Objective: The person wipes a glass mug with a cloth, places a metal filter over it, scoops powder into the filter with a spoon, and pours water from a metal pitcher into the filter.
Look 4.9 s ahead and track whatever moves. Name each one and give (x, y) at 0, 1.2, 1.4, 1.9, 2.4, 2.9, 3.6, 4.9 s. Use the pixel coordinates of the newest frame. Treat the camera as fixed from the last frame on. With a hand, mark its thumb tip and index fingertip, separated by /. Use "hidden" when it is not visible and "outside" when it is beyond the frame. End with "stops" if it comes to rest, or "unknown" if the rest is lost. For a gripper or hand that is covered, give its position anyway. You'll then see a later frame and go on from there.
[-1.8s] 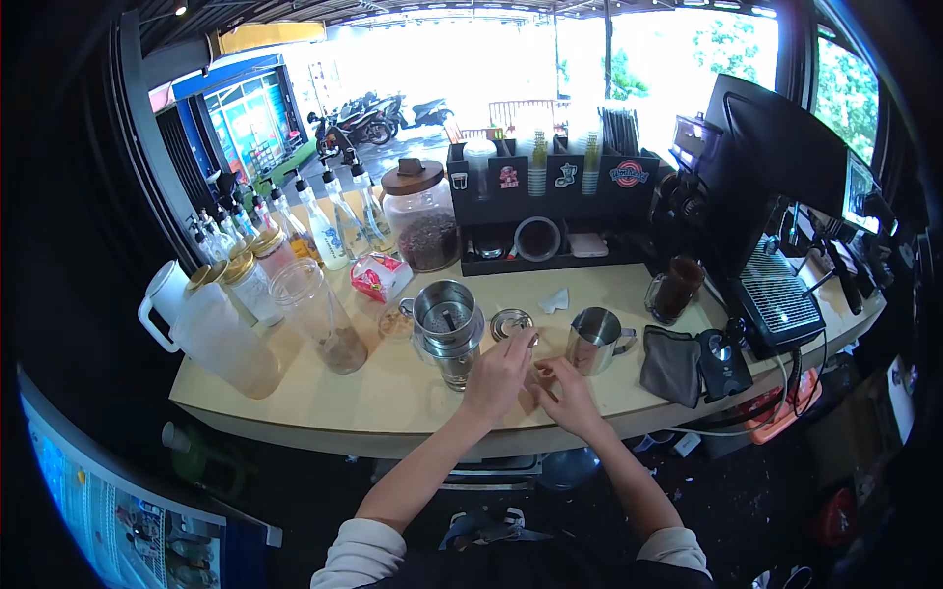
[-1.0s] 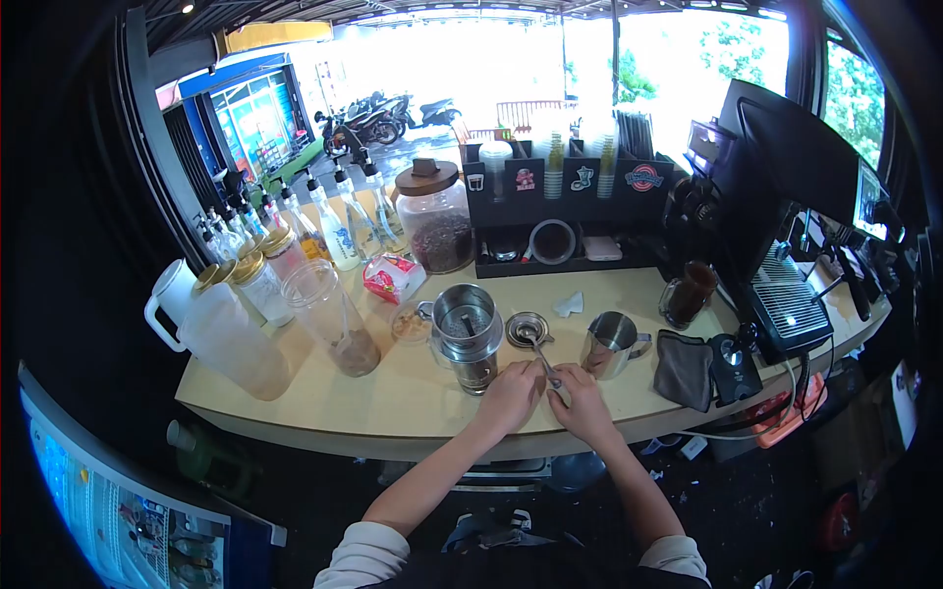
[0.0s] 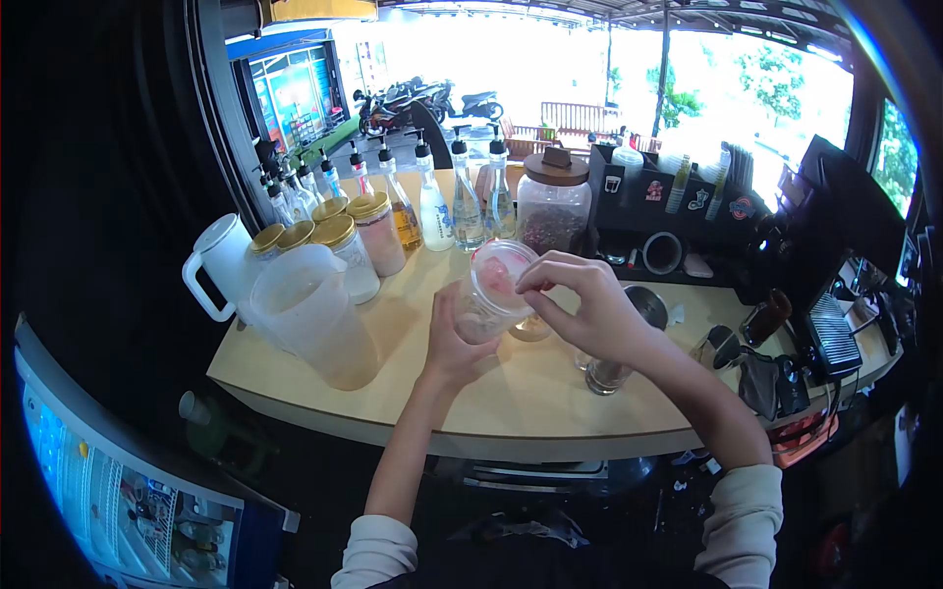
clear plastic powder jar: (494, 293) (504, 310) (505, 311) (504, 311) (500, 307) (495, 306) (474, 303) (467, 301)
white plastic spoon: hidden hidden hidden hidden hidden hidden (568, 267) (679, 296)
left hand: (501, 340)/(465, 281) (494, 354)/(467, 290) (495, 353)/(469, 290) (494, 354)/(468, 290) (496, 352)/(465, 289) (495, 351)/(462, 289) (498, 351)/(461, 302) (504, 343)/(460, 304)
right hand: (533, 298)/(527, 290) (505, 327)/(492, 318) (505, 332)/(494, 324) (507, 328)/(492, 323) (505, 323)/(493, 313) (508, 313)/(498, 308) (596, 274)/(587, 259) (701, 317)/(696, 299)

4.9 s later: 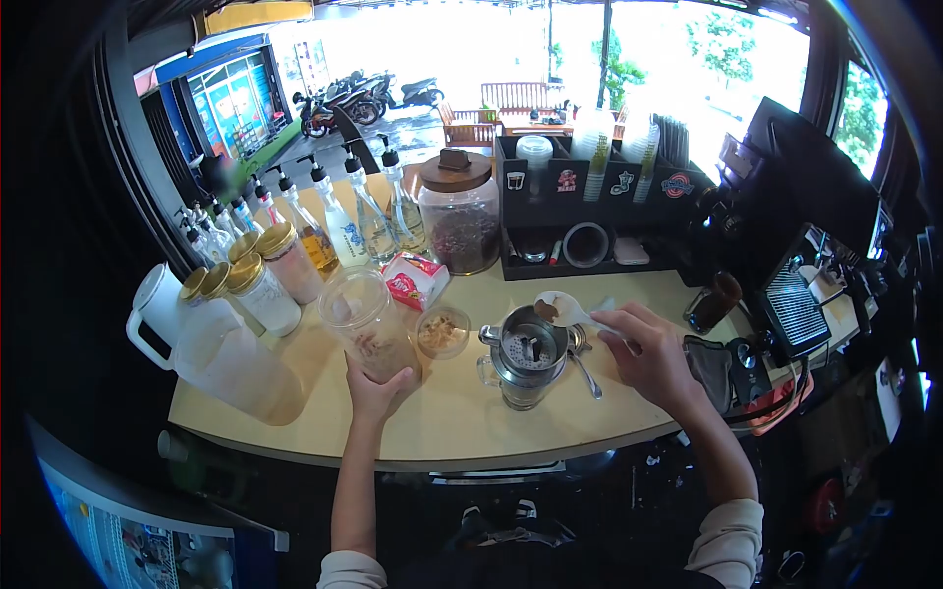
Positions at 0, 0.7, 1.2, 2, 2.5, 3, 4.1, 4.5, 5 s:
white plastic spoon: (578, 317) (586, 333) (568, 342) (562, 340) (515, 313) (353, 306) hidden hidden hidden
left hand: (410, 369)/(364, 334) (410, 369)/(365, 334) (410, 370)/(364, 334) (410, 370)/(364, 334) (413, 375)/(362, 337) (408, 376)/(362, 340) (535, 381)/(501, 297) (538, 381)/(501, 310) (538, 382)/(501, 313)
right hand: (607, 337)/(598, 319) (616, 357)/(608, 333) (598, 372)/(586, 346) (590, 372)/(576, 344) (559, 334)/(541, 305) (371, 289)/(363, 294) (693, 357)/(700, 340) (679, 350)/(675, 346) (675, 344)/(676, 353)

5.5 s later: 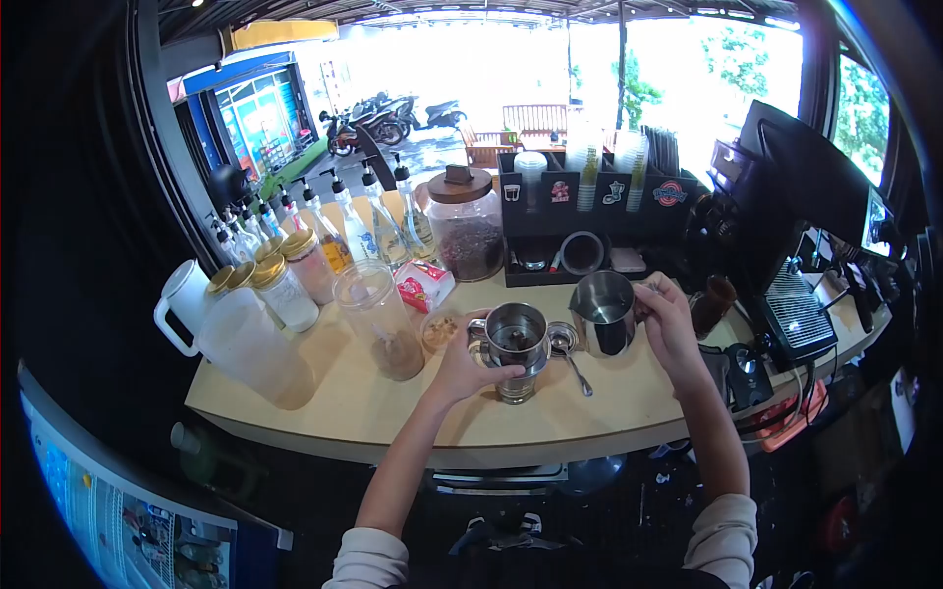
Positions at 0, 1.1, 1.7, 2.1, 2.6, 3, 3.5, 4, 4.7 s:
metal pitcher: (606, 312) (561, 290) (559, 290) (557, 288) (561, 284) (564, 281) (568, 278) (620, 320) (634, 338)
right hand: (640, 285)/(650, 292) (579, 260)/(597, 260) (576, 261)/(598, 261) (571, 260)/(591, 258) (576, 257)/(599, 257) (579, 252)/(602, 253) (583, 250)/(602, 251) (649, 301)/(660, 308) (669, 330)/(675, 331)

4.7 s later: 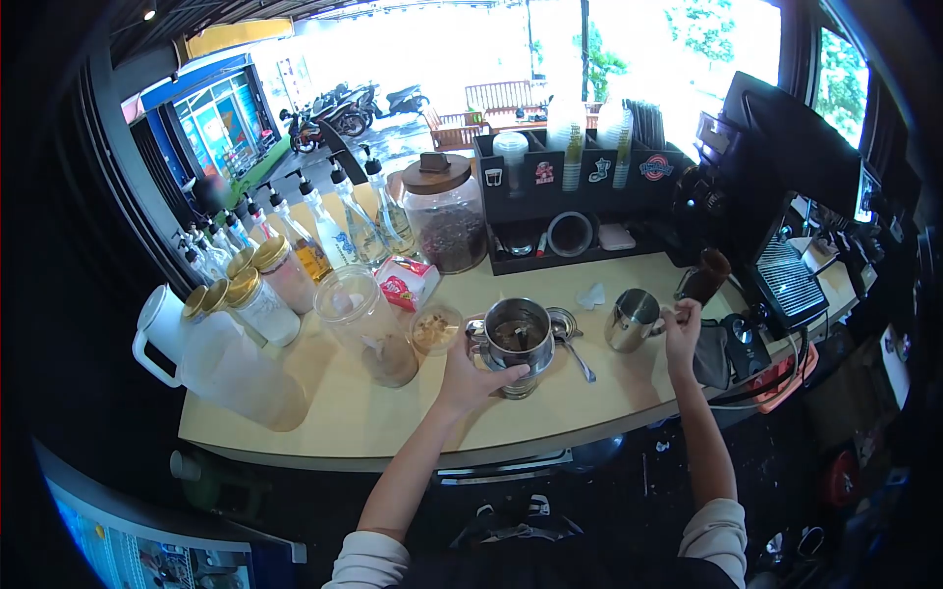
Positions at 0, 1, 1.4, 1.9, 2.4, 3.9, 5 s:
metal spoon: (578, 356) (569, 292) (535, 314) (536, 320) (544, 317) (569, 314) (561, 328)
left hand: (527, 370)/(497, 319) (527, 370)/(493, 319) (527, 369)/(496, 319) (527, 370)/(496, 320) (528, 371)/(488, 313) (548, 360)/(489, 310) (537, 365)/(496, 310)
right hand: (668, 309)/(673, 309) (608, 306)/(610, 299) (541, 321)/(538, 314) (552, 322)/(546, 315) (549, 320)/(538, 315) (559, 320)/(551, 317) (552, 331)/(544, 328)

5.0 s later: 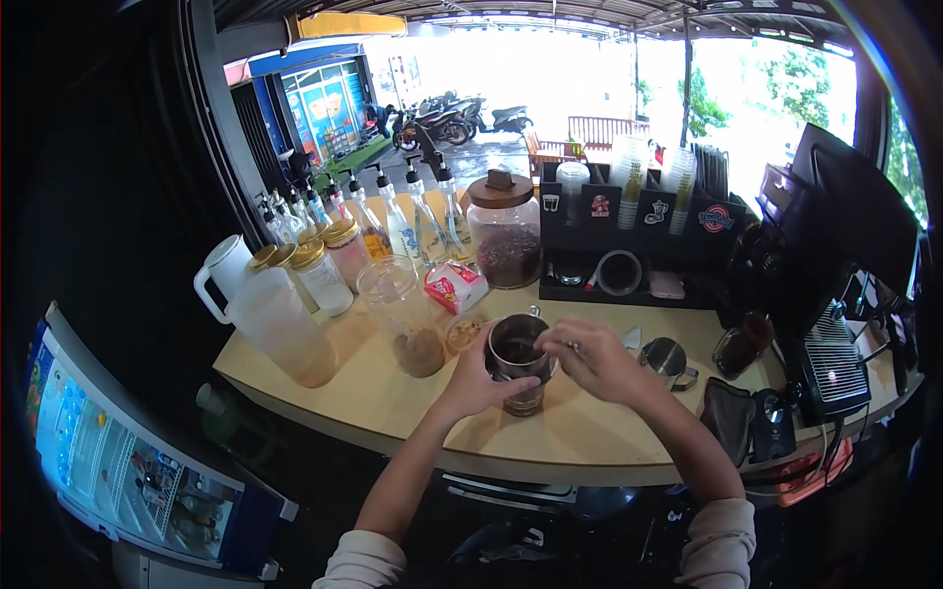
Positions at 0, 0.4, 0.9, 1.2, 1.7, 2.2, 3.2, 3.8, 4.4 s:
metal spoon: (548, 345) (543, 333) (533, 333) (525, 342) (524, 355) (536, 340) (539, 336) stops
right hand: (550, 350)/(544, 346) (547, 341)/(544, 334) (537, 341)/(534, 337) (533, 347)/(531, 342) (527, 357)/(525, 348) (535, 349)/(530, 335) (550, 347)/(543, 337) (545, 338)/(541, 336) (547, 347)/(542, 337)

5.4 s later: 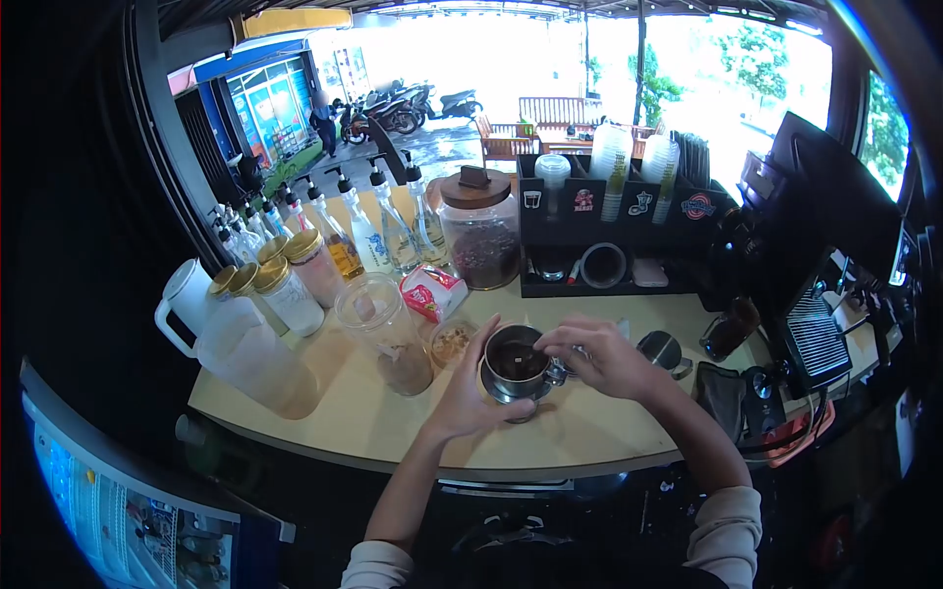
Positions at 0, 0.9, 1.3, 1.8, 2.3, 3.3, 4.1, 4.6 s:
metal spoon: (551, 349) (549, 334) (538, 356) (537, 362) (542, 359) (534, 359) (546, 338) (540, 337)
left hand: (534, 410)/(499, 318) (542, 391)/(508, 329) (526, 396)/(516, 326) (526, 389)/(521, 313) stops
right hand: (552, 354)/(548, 348) (543, 343)/(540, 337) (548, 356)/(541, 348) (547, 374)/(535, 362) (551, 367)/(543, 371) (560, 373)/(549, 365) (551, 347)/(543, 345) (549, 341)/(540, 336)

